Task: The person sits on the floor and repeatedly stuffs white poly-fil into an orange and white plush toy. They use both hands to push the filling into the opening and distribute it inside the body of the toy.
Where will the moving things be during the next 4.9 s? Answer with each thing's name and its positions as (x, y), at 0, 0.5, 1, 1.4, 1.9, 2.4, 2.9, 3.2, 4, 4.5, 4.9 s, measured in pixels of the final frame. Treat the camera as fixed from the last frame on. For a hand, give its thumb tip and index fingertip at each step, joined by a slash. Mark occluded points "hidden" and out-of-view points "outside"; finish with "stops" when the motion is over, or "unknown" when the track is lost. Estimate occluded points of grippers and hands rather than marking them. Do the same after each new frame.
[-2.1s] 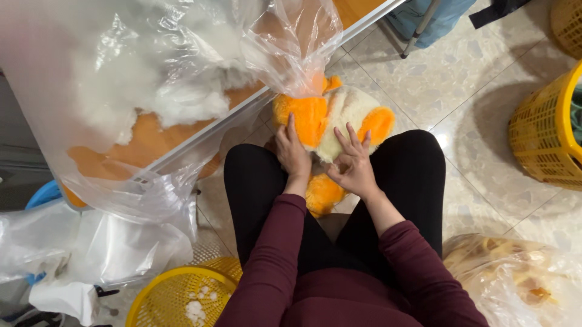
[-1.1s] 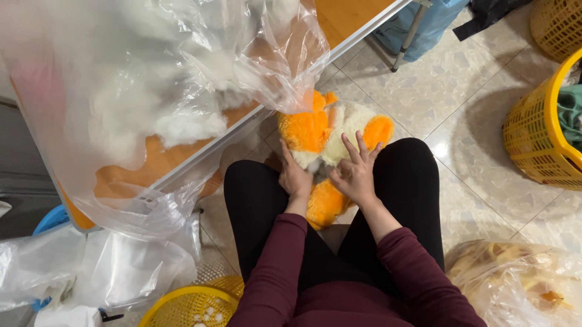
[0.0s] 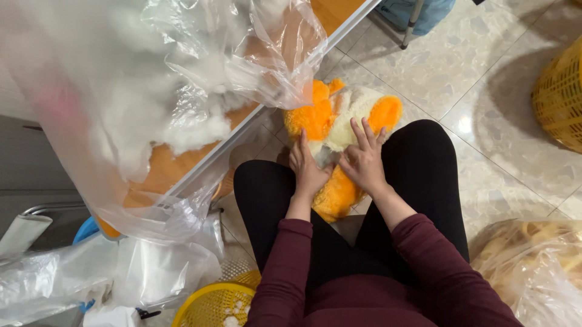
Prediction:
left hand: (333, 161)/(301, 131) (308, 151)/(302, 117) (316, 157)/(302, 133) (319, 162)/(299, 140) (322, 161)/(308, 144) (333, 157)/(305, 141) (311, 157)/(295, 146) (323, 160)/(299, 148) (328, 165)/(326, 172) (328, 160)/(316, 166) (325, 160)/(320, 164)
right hand: (342, 157)/(349, 161) (339, 164)/(346, 166) (340, 162)/(349, 163) (341, 162)/(348, 163) (347, 157)/(355, 162) (349, 149)/(356, 153) (336, 164)/(343, 165) (345, 150)/(352, 152) (349, 145)/(357, 148) stops

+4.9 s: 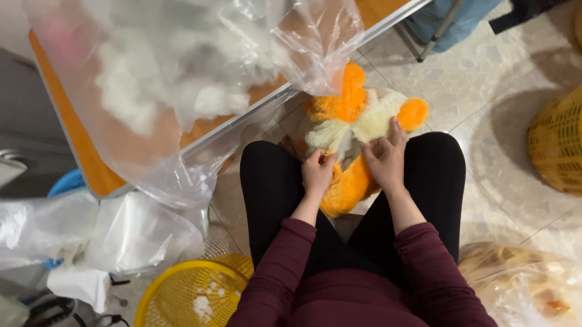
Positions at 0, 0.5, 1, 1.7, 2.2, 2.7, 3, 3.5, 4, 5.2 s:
orange and white plush toy: (355, 138) (350, 140) (344, 144) (347, 143) (357, 144) stops
small clump of white poly-fil: hidden hidden hidden (223, 102) (330, 150) (339, 158) (343, 161) hidden hidden hidden
left hand: (337, 155)/(330, 159) (337, 154)/(332, 156) (311, 137)/(304, 126) (243, 117)/(225, 107) (317, 163)/(317, 148) (345, 161)/(344, 158) (339, 171)/(345, 154) (368, 187)/(349, 188) (369, 174)/(358, 151) (324, 143)/(325, 147)

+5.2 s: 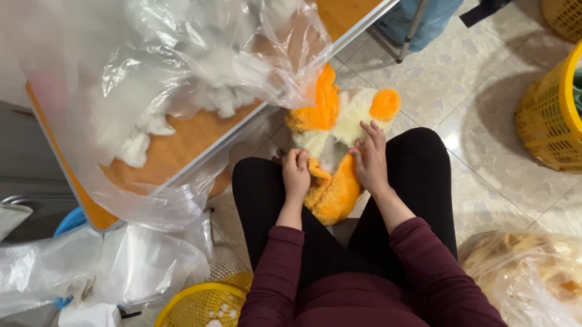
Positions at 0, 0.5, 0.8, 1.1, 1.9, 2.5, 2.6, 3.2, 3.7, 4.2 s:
orange and white plush toy: (335, 144) (334, 147) (335, 147) (331, 146) (317, 144) (310, 141) (312, 140) (322, 139) (334, 149) (332, 143)
large clump of white poly-fil: hidden hidden hidden hidden hidden (204, 113) (199, 115) (225, 111) (253, 125) (232, 119)
left hand: (306, 151)/(307, 155) (324, 158)/(310, 158) (317, 154)/(314, 159) (321, 157)/(318, 161) (326, 154)/(322, 143) (324, 151)/(318, 140) (325, 150)/(319, 140) (328, 150)/(322, 140) (328, 151)/(328, 148) (334, 151)/(327, 142)
right hand: (350, 149)/(357, 147) (350, 148)/(357, 144) (347, 152)/(355, 150) (348, 152)/(352, 150) (222, 117)/(208, 112) (216, 135)/(198, 113) (206, 133)/(200, 95) (245, 115)/(234, 104) (264, 128)/(263, 118) (243, 122)/(243, 107)

